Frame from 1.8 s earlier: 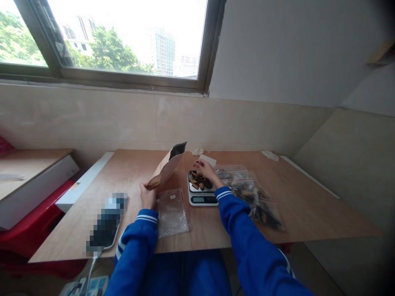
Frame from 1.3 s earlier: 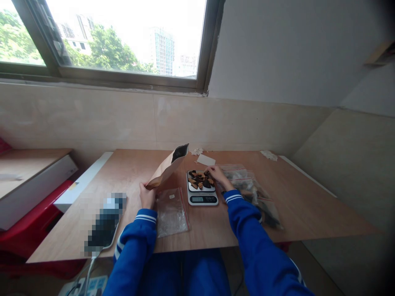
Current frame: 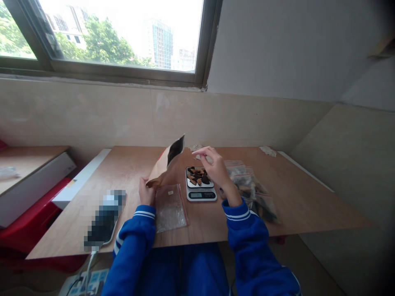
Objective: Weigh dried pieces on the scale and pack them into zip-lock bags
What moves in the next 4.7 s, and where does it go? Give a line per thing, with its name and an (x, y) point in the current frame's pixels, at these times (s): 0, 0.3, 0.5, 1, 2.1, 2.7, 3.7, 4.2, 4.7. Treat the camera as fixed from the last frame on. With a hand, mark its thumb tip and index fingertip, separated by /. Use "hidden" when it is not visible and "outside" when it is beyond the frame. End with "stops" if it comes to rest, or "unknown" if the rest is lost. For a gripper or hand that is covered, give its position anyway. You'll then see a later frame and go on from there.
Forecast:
brown paper pouch: (170, 164) (154, 160) (161, 164) (156, 162) stops
clear zip-lock bag: (170, 208) (170, 208) (170, 208) (169, 211) (180, 188) (181, 192) stops
left hand: (156, 183)/(150, 179) (159, 180)/(152, 176) (159, 181)/(152, 177) (153, 193)/(141, 191) (174, 178)/(173, 189) (176, 181)/(175, 194) (179, 184)/(178, 195) stops
right hand: (200, 155)/(192, 156) (196, 180)/(189, 181) (185, 206)/(183, 211) (185, 213)/(181, 211) (210, 177)/(209, 173) (203, 177)/(205, 174) (188, 173)/(186, 174) (188, 170)/(183, 173) (202, 176)/(197, 170)

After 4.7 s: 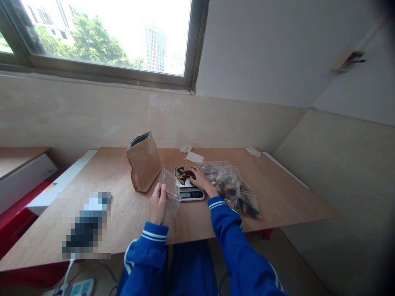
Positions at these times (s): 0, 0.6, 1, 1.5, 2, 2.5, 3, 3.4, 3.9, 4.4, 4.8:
bunch of brown dried pieces: (183, 175) (183, 175) (181, 170) (174, 172) (178, 174) (181, 175) (182, 172) (173, 170) (169, 189) (165, 189) (163, 190)
right hand: (191, 176)/(187, 170) (188, 171)/(189, 173) (185, 154)/(177, 162) (166, 169)/(169, 176) (165, 172)/(166, 166) (179, 181)/(184, 171) (184, 175)/(184, 174) (171, 169)/(173, 172) (155, 174)/(160, 176) (164, 160)/(160, 169) (178, 173)/(175, 170)

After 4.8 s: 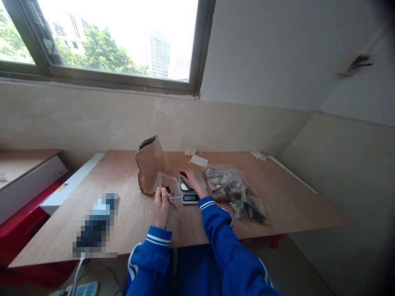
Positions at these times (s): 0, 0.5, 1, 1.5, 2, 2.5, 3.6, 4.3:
clear zip-lock bag: (170, 190) (168, 192) (168, 191) (169, 191) (168, 187) (179, 194) (178, 200) (180, 201)
bunch of brown dried pieces: (169, 192) (167, 194) (167, 194) (167, 194) (167, 191) (179, 199) (175, 205) (177, 206)
left hand: (165, 188)/(167, 198) (164, 189)/(166, 199) (163, 189)/(165, 199) (164, 189)/(165, 199) (166, 191)/(166, 201) (163, 188)/(158, 182) (161, 191)/(160, 191) (163, 192)/(162, 192)
right hand: (182, 176)/(180, 172) (185, 171)/(182, 170) (186, 172)/(181, 169) (180, 172)/(176, 170) (176, 198)/(180, 181) (190, 191)/(186, 191) (198, 191)/(194, 192) (197, 192)/(194, 193)

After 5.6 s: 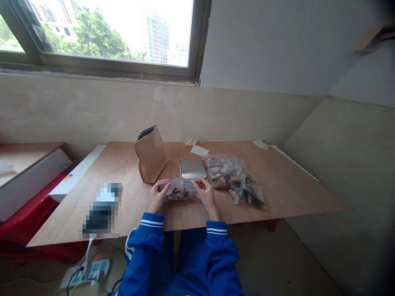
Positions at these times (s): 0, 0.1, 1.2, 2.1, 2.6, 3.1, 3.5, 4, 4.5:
clear zip-lock bag: (181, 190) (181, 190) (181, 191) (181, 192) (181, 192) (180, 193) (182, 193) (189, 191) (230, 192)
bunch of brown dried pieces: (179, 194) (179, 194) (180, 194) (181, 194) (181, 195) (180, 195) (182, 195) (190, 197) (230, 198)
left hand: (170, 183)/(169, 181) (170, 183)/(169, 182) (173, 184)/(172, 183) (177, 186)/(176, 186) (178, 187)/(178, 187) (179, 188)/(179, 187) (181, 185)/(181, 186) (159, 177)/(170, 181) (155, 173)/(146, 163)
right hand: (193, 182)/(192, 183) (193, 182)/(192, 183) (191, 184)/(190, 184) (189, 185)/(188, 185) (185, 186)/(184, 188) (181, 186)/(181, 187) (186, 184)/(186, 188) (213, 174)/(202, 190) (246, 173)/(254, 171)

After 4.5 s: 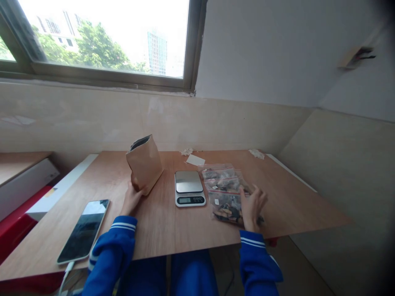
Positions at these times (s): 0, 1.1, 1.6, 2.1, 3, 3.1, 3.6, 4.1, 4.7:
brown paper pouch: (145, 164) (158, 162) stops
clear zip-lock bag: (227, 206) (225, 198) (225, 198) (225, 198) (226, 196) (227, 195) (166, 191) (163, 209) (163, 208)
bunch of brown dried pieces: (227, 214) (221, 203) (221, 203) (221, 203) (221, 204) (222, 202) hidden hidden hidden
left hand: (147, 185)/(139, 175) (147, 185)/(145, 176) (141, 190)/(140, 183) (141, 192)/(140, 184) (134, 193)/(134, 186) (132, 195)/(132, 188) (174, 190)/(180, 195) (167, 197)/(165, 206) (165, 197)/(165, 207)
right hand: (244, 186)/(251, 184) (224, 185)/(220, 183) (224, 185)/(221, 184) (224, 185)/(221, 184) (225, 185)/(224, 186) (229, 185)/(227, 185) (178, 183)/(177, 184) (164, 201)/(165, 197) (165, 202)/(164, 205)

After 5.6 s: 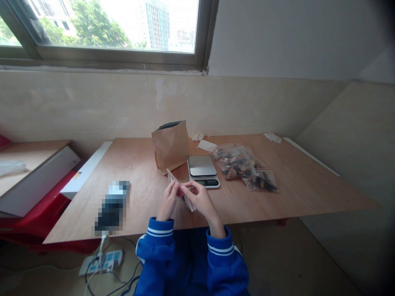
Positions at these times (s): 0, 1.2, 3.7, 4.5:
clear zip-lock bag: (181, 191) (184, 180) (178, 175) (176, 175)
bunch of brown dried pieces: hidden (186, 184) (181, 186) (178, 180)
left hand: (180, 182)/(180, 190) (168, 177)/(179, 173) (168, 173)/(173, 170) (166, 171)/(172, 168)
right hand: (182, 186)/(180, 188) (199, 166)/(198, 171) (169, 173)/(167, 175) (174, 127)/(165, 124)

